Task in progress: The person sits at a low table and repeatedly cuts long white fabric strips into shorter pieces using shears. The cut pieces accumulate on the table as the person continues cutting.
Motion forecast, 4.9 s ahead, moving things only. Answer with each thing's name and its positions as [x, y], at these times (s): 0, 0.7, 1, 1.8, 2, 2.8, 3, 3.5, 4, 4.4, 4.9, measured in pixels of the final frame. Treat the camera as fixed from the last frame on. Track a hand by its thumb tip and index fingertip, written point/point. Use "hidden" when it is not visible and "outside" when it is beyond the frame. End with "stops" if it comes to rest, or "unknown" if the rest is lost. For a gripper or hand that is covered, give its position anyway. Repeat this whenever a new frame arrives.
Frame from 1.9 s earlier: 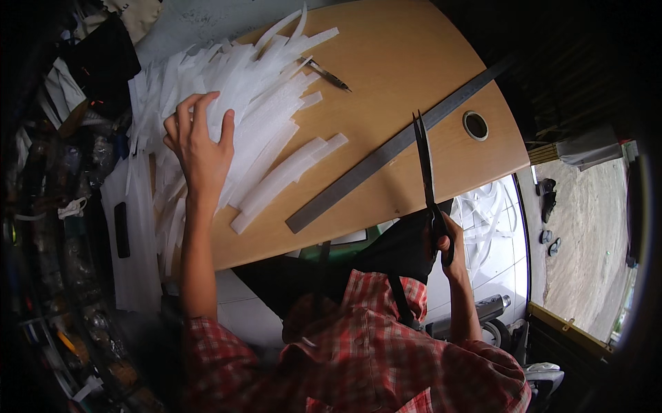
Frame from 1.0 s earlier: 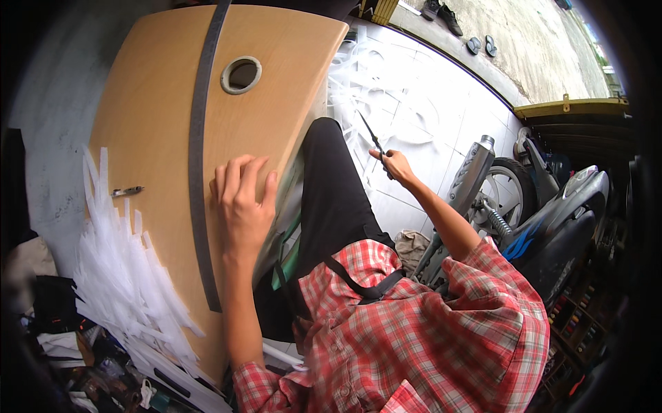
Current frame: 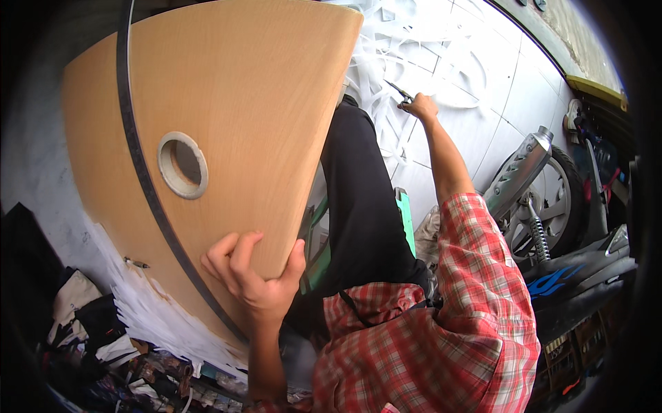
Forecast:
large black shears: [404, 95] [603, 240] hidden hidden hidden hidden outside [252, 258] [278, 306] [272, 302] [260, 291]
long white fabric strip: hidden hidden hidden [90, 372] [93, 335] [152, 275] [176, 259] [186, 377] [158, 329] [162, 326] [166, 324]
left hand: [297, 240]/[256, 233] [324, 250]/[259, 169] [263, 397]/[91, 243] [226, 352]/[223, 339] [221, 339]/[221, 329] [223, 309]/[218, 298] [222, 308]/[217, 300] [233, 320]/[222, 314] [202, 265]/[189, 261] [196, 265]/[192, 260] [196, 265]/[196, 263]
right hand: [401, 108]/[411, 106] [570, 328]/[547, 238] unknown

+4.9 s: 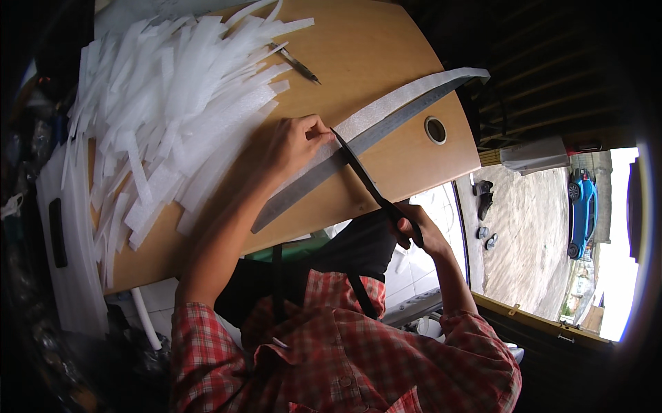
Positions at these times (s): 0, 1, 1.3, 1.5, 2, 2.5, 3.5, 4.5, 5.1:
large black shears: [378, 196] [314, 129] [353, 103] [364, 128] [347, 179] [347, 179] [345, 175] [347, 176] [342, 173]
long white fabric strip: [364, 117] [408, 88] stops
short white fabric piece: hidden [282, 125] [327, 87] [291, 71] [291, 71] [299, 76] [310, 85] [314, 98] [312, 108]
left hand: [331, 135]/[326, 135] [254, 87]/[236, 82] [323, 111]/[325, 114] [293, 90]/[298, 102] [299, 93]/[300, 105] [307, 100]/[310, 119] [309, 105]/[308, 125] [307, 102]/[305, 122] [303, 97]/[300, 119]
right hand: [402, 222]/[392, 229] [304, 177]/[320, 175] [327, 135]/[341, 140] [366, 174]/[361, 165] [346, 244]/[362, 226] [337, 241]/[359, 227] [342, 236]/[361, 228] [343, 225]/[362, 221] [345, 229]/[359, 222]

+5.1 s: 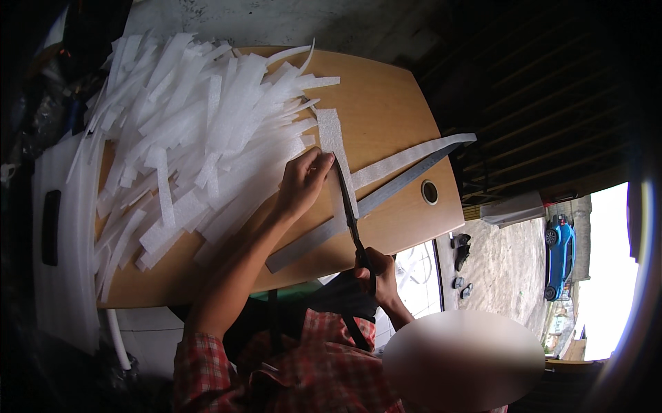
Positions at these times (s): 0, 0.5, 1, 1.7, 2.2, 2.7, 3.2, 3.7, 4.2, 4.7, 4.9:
large black shears: [353, 225] [355, 233] [351, 223] [351, 223] [354, 223] [363, 219] [395, 207] [399, 210] [398, 210] [399, 212] [402, 214]
long white fabric strip: [412, 155] [412, 155] [412, 155] [412, 155] [412, 155] [412, 155] [412, 155] [412, 155] [411, 154] [372, 185] [377, 188]
short white fabric piece: [336, 165] [339, 174] [338, 183] [338, 189] [342, 204] [339, 203] [351, 195] [323, 139] hidden hidden hidden
left hand: [331, 155]/[323, 173] [334, 158]/[327, 177] [333, 159]/[326, 177] [327, 154]/[319, 167] [334, 166]/[324, 177] [333, 164]/[326, 178] [333, 187]/[348, 173] [302, 155]/[309, 135] [337, 184]/[352, 178] [252, 251]/[273, 234] [251, 259]/[272, 240]
right hand: [354, 274]/[361, 269] [352, 273]/[361, 269] [349, 273]/[359, 269] [348, 273]/[357, 270] [364, 267]/[361, 265] [374, 259]/[367, 263] [397, 229]/[388, 237] [410, 235]/[390, 239] [412, 238]/[390, 238] [417, 239]/[392, 238] [420, 241]/[393, 239]

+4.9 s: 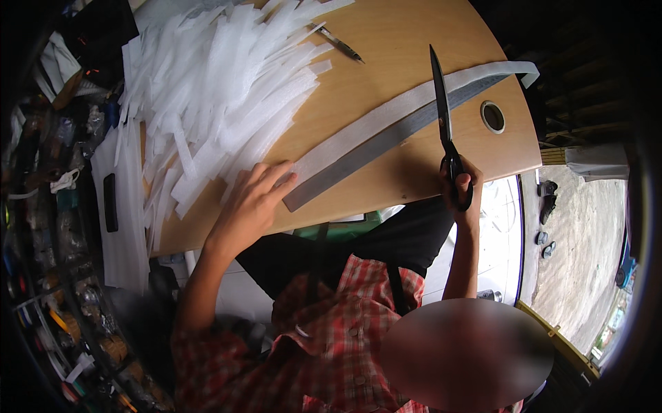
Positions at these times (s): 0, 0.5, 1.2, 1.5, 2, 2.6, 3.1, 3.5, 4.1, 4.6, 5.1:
large black shears: [448, 142] [434, 168] [416, 191] [415, 176] [399, 189] [389, 157] [396, 143] [413, 168] [391, 182] [392, 183] [393, 173]
long white fabric strip: [398, 107] [417, 93] [396, 113] [395, 110] [438, 86] stops
short white fabric piece: hidden hidden hidden hidden [320, 125] [337, 124] [343, 107] [333, 60] [338, 66] [342, 70] [362, 84]
left hand: [272, 200]/[292, 178] [363, 124]/[361, 105] [371, 118]/[365, 115] [372, 119]/[366, 116] [300, 70]/[296, 69] [311, 86]/[300, 83] [331, 82]/[332, 75] [342, 84]/[349, 93] [344, 86]/[346, 100] [349, 90]/[351, 106] [364, 102]/[362, 117]
right hand: [466, 179]/[444, 175] [461, 210]/[436, 201] [442, 233]/[433, 231] [430, 219]/[434, 222] [414, 254]/[416, 231] [375, 189]/[381, 185] [386, 171]/[388, 177] [411, 215]/[407, 203] [389, 250]/[404, 229] [384, 251]/[405, 235] [390, 246]/[403, 230]

